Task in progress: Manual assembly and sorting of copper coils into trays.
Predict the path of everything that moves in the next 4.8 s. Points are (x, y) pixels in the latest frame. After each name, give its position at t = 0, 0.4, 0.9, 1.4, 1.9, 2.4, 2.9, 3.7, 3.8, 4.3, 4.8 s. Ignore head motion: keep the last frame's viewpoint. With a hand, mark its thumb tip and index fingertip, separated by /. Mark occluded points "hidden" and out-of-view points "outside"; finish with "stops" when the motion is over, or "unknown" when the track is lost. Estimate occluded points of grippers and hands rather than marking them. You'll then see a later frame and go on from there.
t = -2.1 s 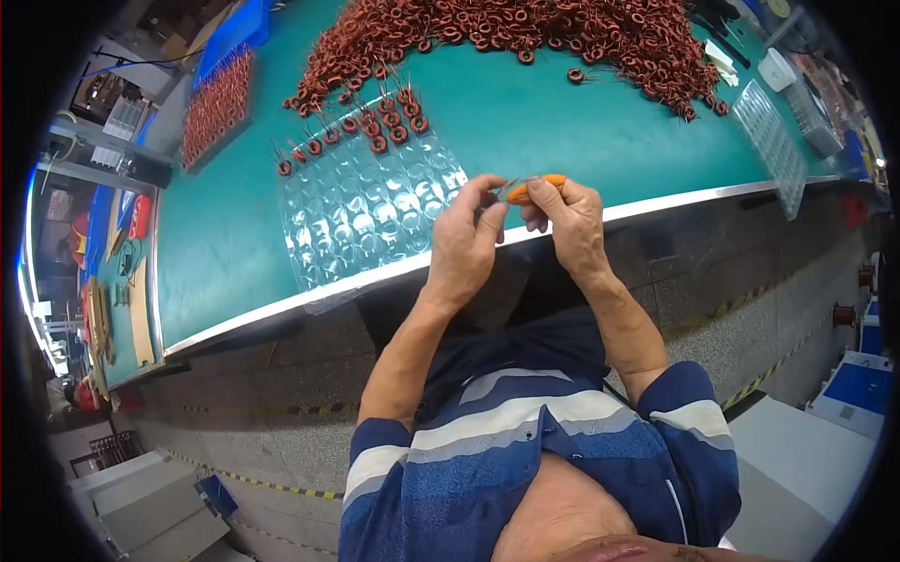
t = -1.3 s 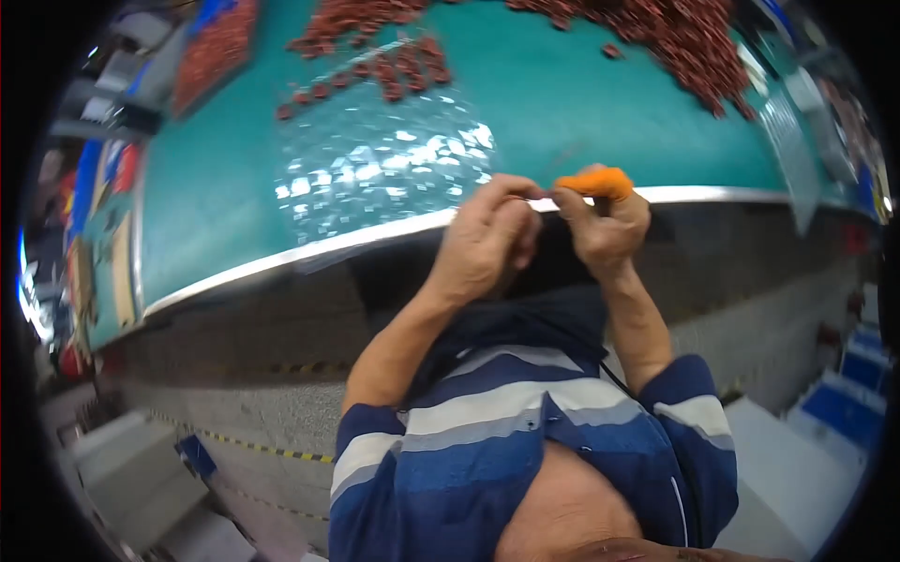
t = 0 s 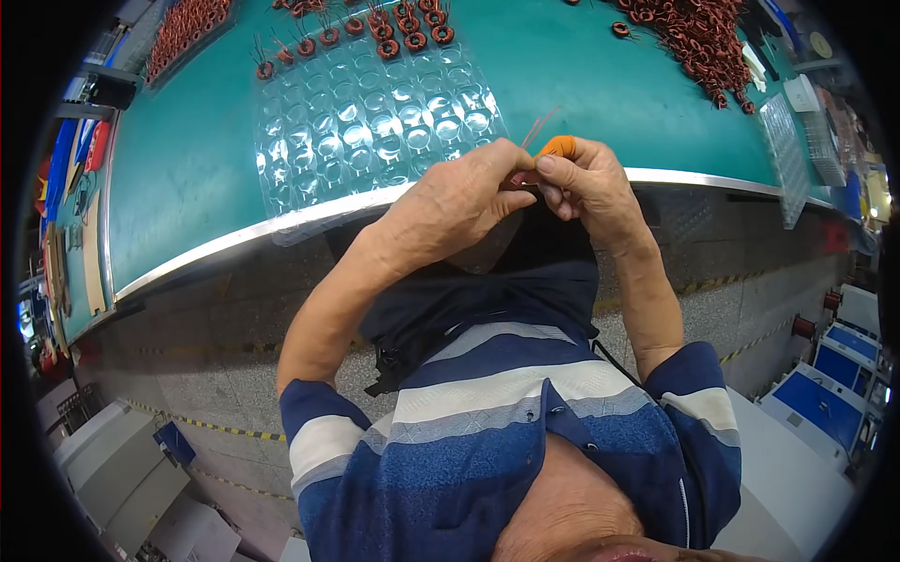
copper wire ring coil: (519, 178) (521, 175) (500, 165) (493, 155) (487, 165) (438, 62) (359, 41) stops
copper wire ring coil: (620, 30) (620, 30) (620, 30) (620, 30) (620, 30) (620, 30) (620, 30) (580, 72) (573, 80) (527, 134) (523, 147)
left hand: (525, 201)/(526, 165) (538, 196)/(516, 164) (503, 181)/(508, 167) (505, 167)/(500, 138) (496, 166)/(501, 149) (467, 154)/(457, 114) (476, 162)/(470, 136) (446, 158)/(450, 137) (448, 154)/(445, 129) (500, 132)/(500, 127) (523, 157)/(527, 130)
right hand: (541, 155)/(536, 172) (541, 153)/(542, 159) (529, 150)/(524, 165) (528, 143)/(520, 148) (511, 142)/(505, 121) (458, 33)/(456, 34) (356, 32)/(360, 24) (613, 37)/(615, 29) (603, 39)/(607, 36) (532, 150)/(561, 74) (541, 121)/(525, 123)

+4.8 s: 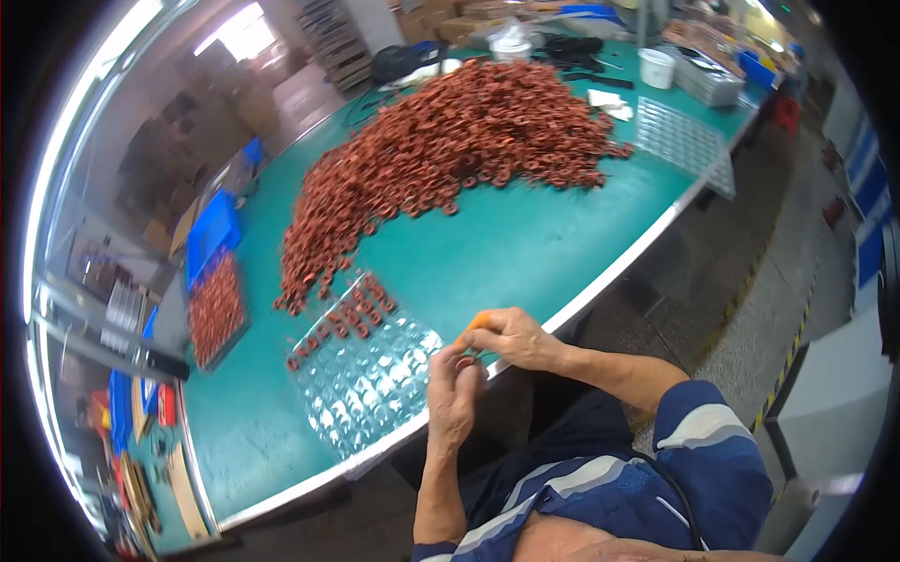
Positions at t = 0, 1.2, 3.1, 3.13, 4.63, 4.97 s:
copper wire ring coil: (463, 364) (455, 369) (459, 367) (459, 367) (454, 392) (438, 396)
left hand: (472, 366)/(465, 346) (449, 363)/(448, 357) (460, 363)/(470, 356) (461, 363)/(470, 356) (459, 386)/(467, 380) (441, 392)/(450, 382)
right hand: (469, 336)/(465, 340) (466, 346)/(467, 341) (491, 338)/(489, 341) (489, 340)/(488, 344) (468, 351)/(464, 360) (459, 337)/(458, 337)

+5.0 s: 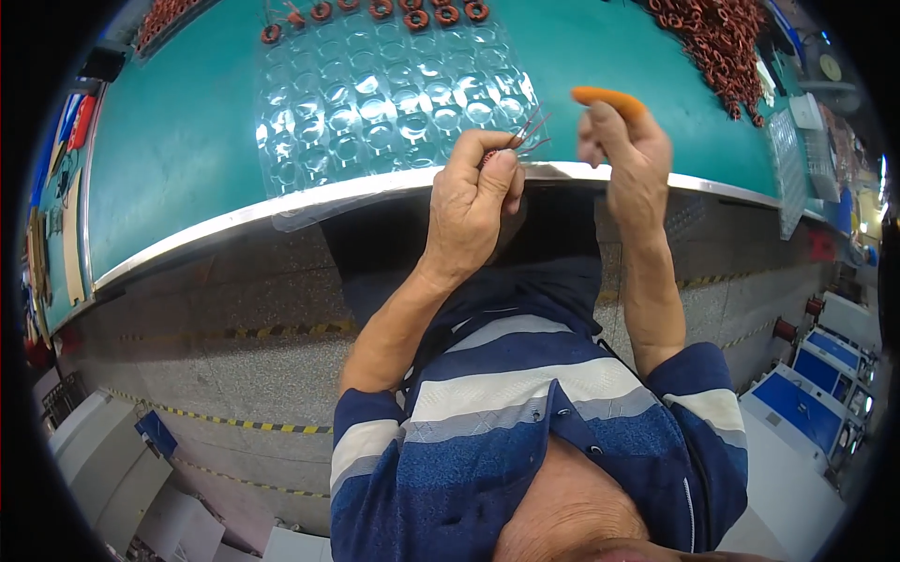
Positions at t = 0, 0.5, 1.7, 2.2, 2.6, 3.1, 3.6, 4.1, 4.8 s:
copper wire ring coil: (496, 157) (482, 112) (386, 25) stops
copper wire ring coil: hidden hidden hidden hidden (653, 15) (636, 23) (626, 70) (586, 104) (569, 93)
left hand: (511, 156)/(520, 150) (492, 149)/(466, 110) (452, 134)/(451, 117) (457, 136)/(456, 121) (522, 115)/(516, 95) (613, 46)/(597, 36) (616, 72)/(608, 71) (590, 87)/(602, 99) (590, 103)/(590, 85)
right hand: (589, 108)/(574, 106) (513, 74)/(507, 64) (669, 55)/(685, 48) outside (632, 5)/outside (654, 24)/(648, 13) (653, 61)/(635, 45) (621, 100)/(628, 94) (618, 100)/(594, 97)

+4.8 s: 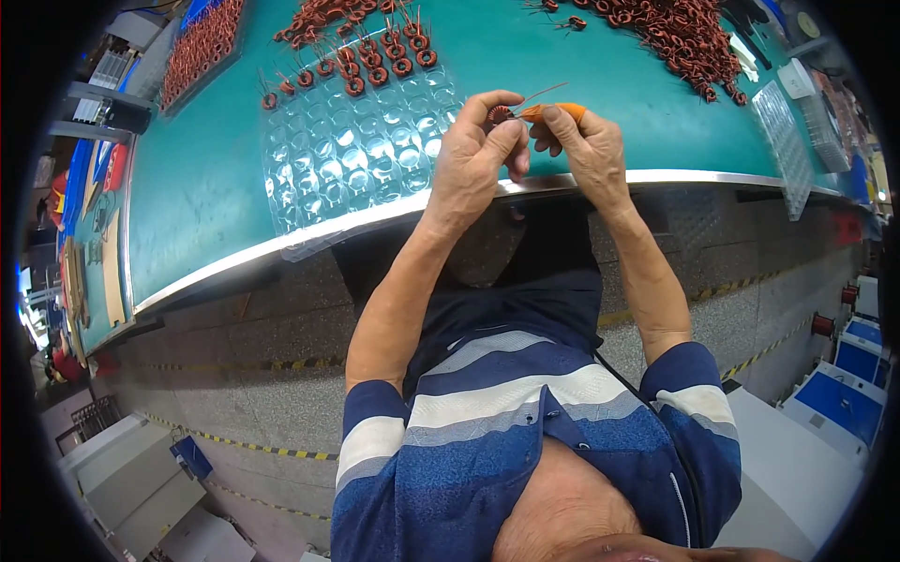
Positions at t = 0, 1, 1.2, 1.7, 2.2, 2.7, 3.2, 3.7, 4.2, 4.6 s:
copper wire ring coil: (501, 115) (496, 147) (489, 144) (506, 155) (484, 160) (462, 167) (379, 111) (321, 78) (329, 80) (329, 80)
left hand: (514, 119)/(518, 103) (512, 145)/(520, 142) (505, 141)/(510, 135) (514, 177)/(511, 143) (494, 155)/(501, 136) (476, 158)/(487, 151) (442, 170)/(429, 151) (448, 170)/(438, 154) (454, 171)/(444, 153) (443, 172)/(433, 152)
right hand: (546, 109)/(532, 113) (545, 122)/(543, 118) (555, 123)/(548, 126) (530, 138)/(529, 148) (516, 135)/(514, 126) (491, 143)/(495, 123) (315, 46)/(308, 47) (319, 66)/(316, 57) (342, 24)/(336, 7) (567, 28)/(576, 13)

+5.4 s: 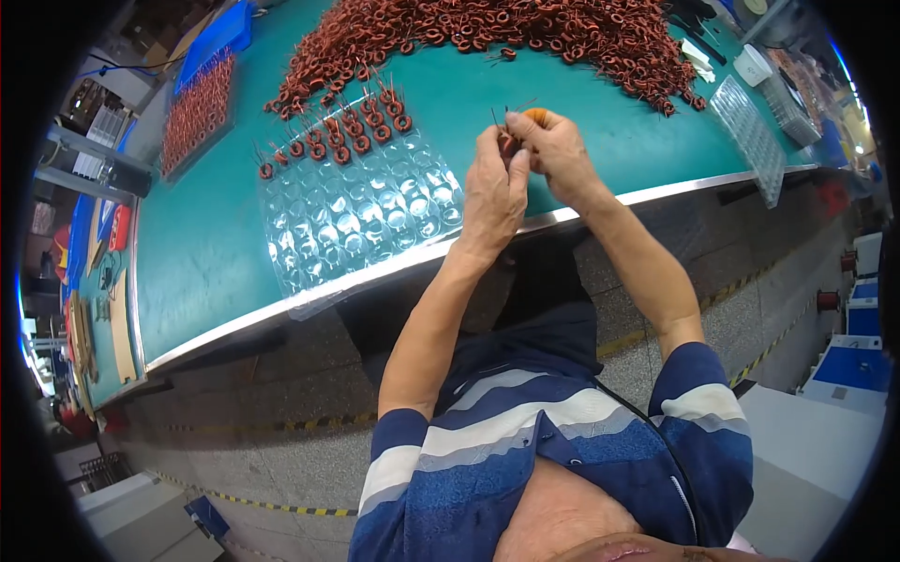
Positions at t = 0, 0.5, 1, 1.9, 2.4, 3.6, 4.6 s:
copper wire ring coil: (508, 142) (515, 174) (495, 173) (501, 180) (494, 198) (521, 189) (470, 202)
left hand: (519, 151)/(500, 131) (512, 175)/(521, 163) (494, 162)/(504, 166) (502, 176)/(515, 180) (503, 200)/(511, 190) (519, 203)/(513, 180) (478, 201)/(473, 186)
right hand: (513, 112)/(510, 130) (506, 148)/(503, 149) (520, 150)/(519, 146) (535, 151)/(527, 146) (523, 170)/(525, 172) (533, 171)/(527, 187) (494, 179)/(489, 187)

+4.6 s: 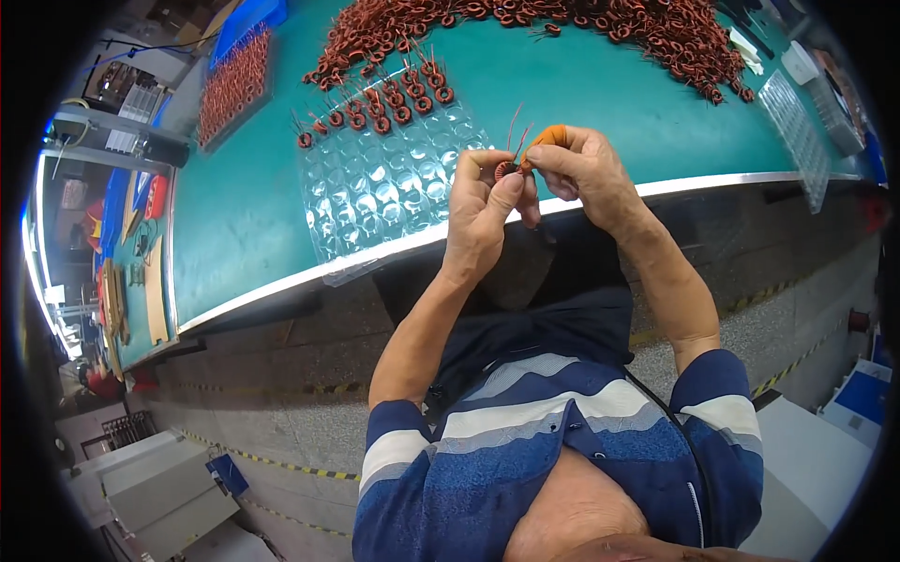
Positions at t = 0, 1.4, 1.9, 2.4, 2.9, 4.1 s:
copper wire ring coil: (508, 173) (346, 125) (359, 134) stops
copper wire ring coil: (553, 30) (553, 30) (553, 30) (533, 40) (508, 53) (490, 145)
left hand: (517, 173)/(513, 157) (435, 188)/(412, 169) (443, 196)/(427, 179) (441, 201)/(427, 182) (476, 141)/(441, 94) (500, 142)/(500, 132)
right hand: (535, 151)/(530, 159) (358, 101)/(361, 95) (355, 122)/(353, 111) (529, 19)/(532, 10) (525, 41)/(534, 39) (527, 123)/(530, 124)

